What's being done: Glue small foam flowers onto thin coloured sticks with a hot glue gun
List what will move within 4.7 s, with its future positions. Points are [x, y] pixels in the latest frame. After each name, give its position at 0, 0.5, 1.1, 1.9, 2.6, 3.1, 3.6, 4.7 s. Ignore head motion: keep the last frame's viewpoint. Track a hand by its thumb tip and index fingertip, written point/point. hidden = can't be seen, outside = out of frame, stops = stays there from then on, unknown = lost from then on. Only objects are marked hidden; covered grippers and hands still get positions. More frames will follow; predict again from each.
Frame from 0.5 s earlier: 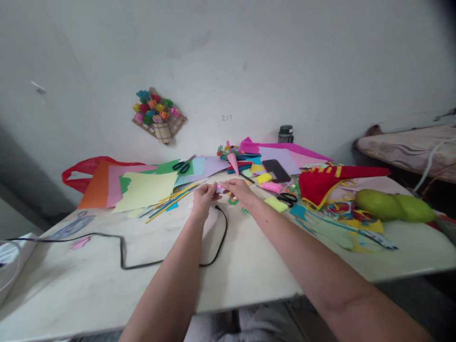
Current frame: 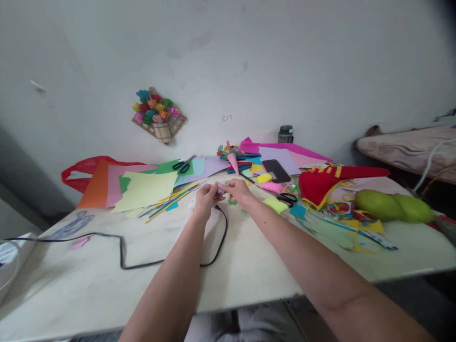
small pink foam flower: [222, 188] [222, 189] [222, 189] [222, 188] [223, 188] [224, 188] [223, 188] [246, 189]
right hand: [218, 184]/[225, 191] [221, 182]/[225, 189] [220, 183]/[225, 189] [221, 182]/[224, 188] [220, 183]/[225, 189] [222, 183]/[226, 188] [222, 181]/[225, 188] [246, 182]/[245, 180]

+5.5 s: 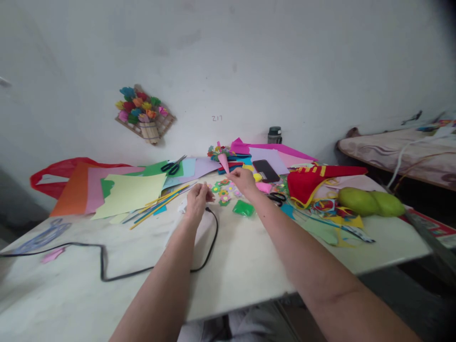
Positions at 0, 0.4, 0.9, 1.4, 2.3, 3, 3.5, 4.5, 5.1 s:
white hot glue gun: [205, 208] [205, 208] [205, 208] [205, 208] [205, 208] [205, 208] [205, 208] [188, 203] [190, 194]
left hand: [209, 182]/[209, 192] [211, 186]/[211, 193] [216, 190]/[212, 195] [198, 181]/[199, 191] [201, 173]/[197, 181] [165, 199]/[165, 200] [163, 208]/[167, 204] [180, 200]/[176, 190] [179, 198]/[178, 197]
right hand: [226, 175]/[229, 178] [211, 189]/[212, 189] [213, 190]/[215, 177] [219, 180]/[220, 183] [218, 186]/[217, 188] [226, 184]/[223, 183] [219, 190]/[215, 189] [198, 211]/[197, 201] [208, 202]/[200, 191]

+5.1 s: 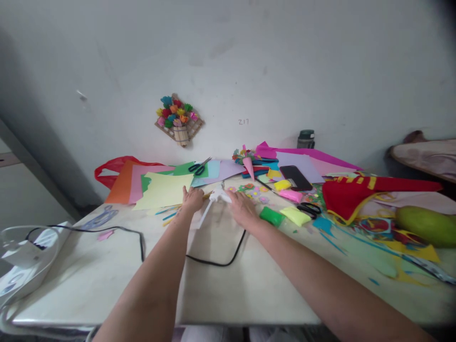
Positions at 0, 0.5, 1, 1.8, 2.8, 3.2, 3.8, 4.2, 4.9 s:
white hot glue gun: [219, 195] [227, 185] [231, 181] [233, 181] [236, 181] [235, 182] [234, 181] [234, 182] [256, 176]
bunch of thin coloured sticks: [189, 202] [195, 191] [195, 173] [190, 176] [213, 211] stops
thin blue stick: hidden hidden hidden hidden [219, 218] [219, 218] [219, 218] [219, 218] [231, 208]
left hand: [205, 197]/[203, 197] [201, 189]/[202, 186] [203, 167]/[199, 168] [198, 161]/[195, 171] unknown
right hand: [234, 204]/[226, 193] [239, 197]/[234, 184] [239, 194]/[238, 181] [240, 193]/[240, 179] [242, 191]/[244, 179] [242, 192]/[244, 180] [238, 192]/[241, 177] [236, 192]/[237, 186] [247, 186]/[249, 185]

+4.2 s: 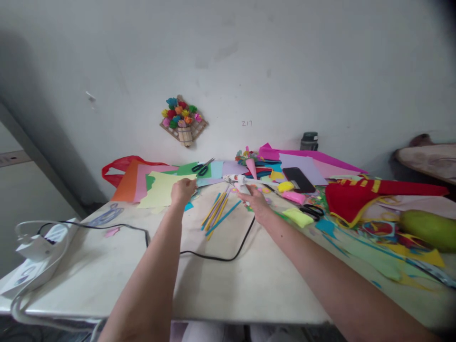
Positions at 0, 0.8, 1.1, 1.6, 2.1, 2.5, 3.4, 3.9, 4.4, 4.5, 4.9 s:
white hot glue gun: [238, 181] [257, 176] [257, 177] [256, 178] [255, 178] [254, 179] [251, 183] [251, 180] [251, 183] stops
thin blue stick: [224, 218] [234, 208] [232, 204] [232, 210] [232, 214] [232, 212] [238, 202] [223, 200] [218, 201] stops
left hand: [196, 180]/[196, 186] [233, 207]/[230, 208] [233, 202]/[230, 201] [238, 199]/[235, 196] [244, 199]/[241, 199] [243, 199]/[240, 198] [242, 199]/[238, 203] [227, 191]/[225, 192] [223, 192]/[222, 195] stops
right hand: [239, 193]/[240, 187] [250, 186]/[252, 186] [248, 188]/[252, 187] [245, 188]/[250, 186] [242, 189]/[249, 186] [242, 190]/[247, 187] [241, 192]/[244, 190] [241, 188]/[243, 191] [244, 187]/[245, 194] [243, 187]/[245, 194] [241, 191]/[246, 199]

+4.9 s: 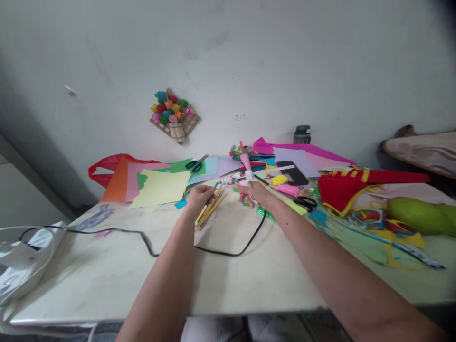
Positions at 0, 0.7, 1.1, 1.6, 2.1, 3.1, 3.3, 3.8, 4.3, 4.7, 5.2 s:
white hot glue gun: [244, 179] [244, 178] [243, 178] [244, 178] [244, 177] [245, 176] [244, 176] [244, 176] [233, 188] [211, 196] [220, 201]
thin blue stick: [209, 198] [210, 198] [209, 198] [210, 198] [210, 198] [207, 199] [206, 199] [204, 199] [190, 202] [186, 181] [212, 185]
left hand: [217, 188]/[216, 192] [218, 189]/[216, 192] [216, 188]/[215, 192] [217, 188]/[216, 192] [217, 189]/[216, 192] [215, 188]/[215, 190] [214, 188]/[215, 189] [212, 185]/[211, 186] [195, 176]/[196, 177] [194, 172]/[194, 174] [215, 183]/[216, 187]
right hand: [236, 186]/[241, 193] [236, 187]/[245, 196] [236, 187]/[245, 196] [235, 187]/[245, 196] [236, 186]/[244, 195] [237, 183]/[244, 193] [237, 183]/[242, 193] [237, 183]/[243, 193] [231, 195]/[232, 189] [215, 203]/[213, 196] [233, 187]/[234, 190]

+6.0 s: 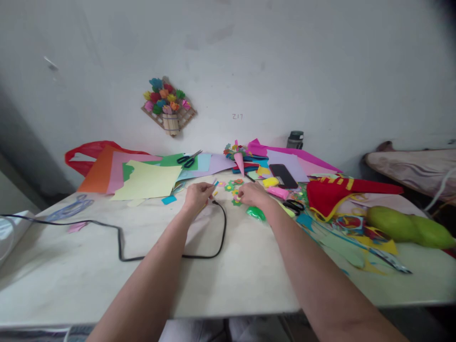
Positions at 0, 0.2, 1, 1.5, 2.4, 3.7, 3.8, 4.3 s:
small pink foam flower: hidden [238, 194] [225, 182] stops
right hand: [242, 198]/[239, 199] [242, 197]/[240, 199] [231, 182]/[231, 183] [231, 180]/[231, 181] [230, 181]/[230, 181] [232, 178]/[229, 179] [232, 177]/[228, 179] [227, 181]/[224, 185]

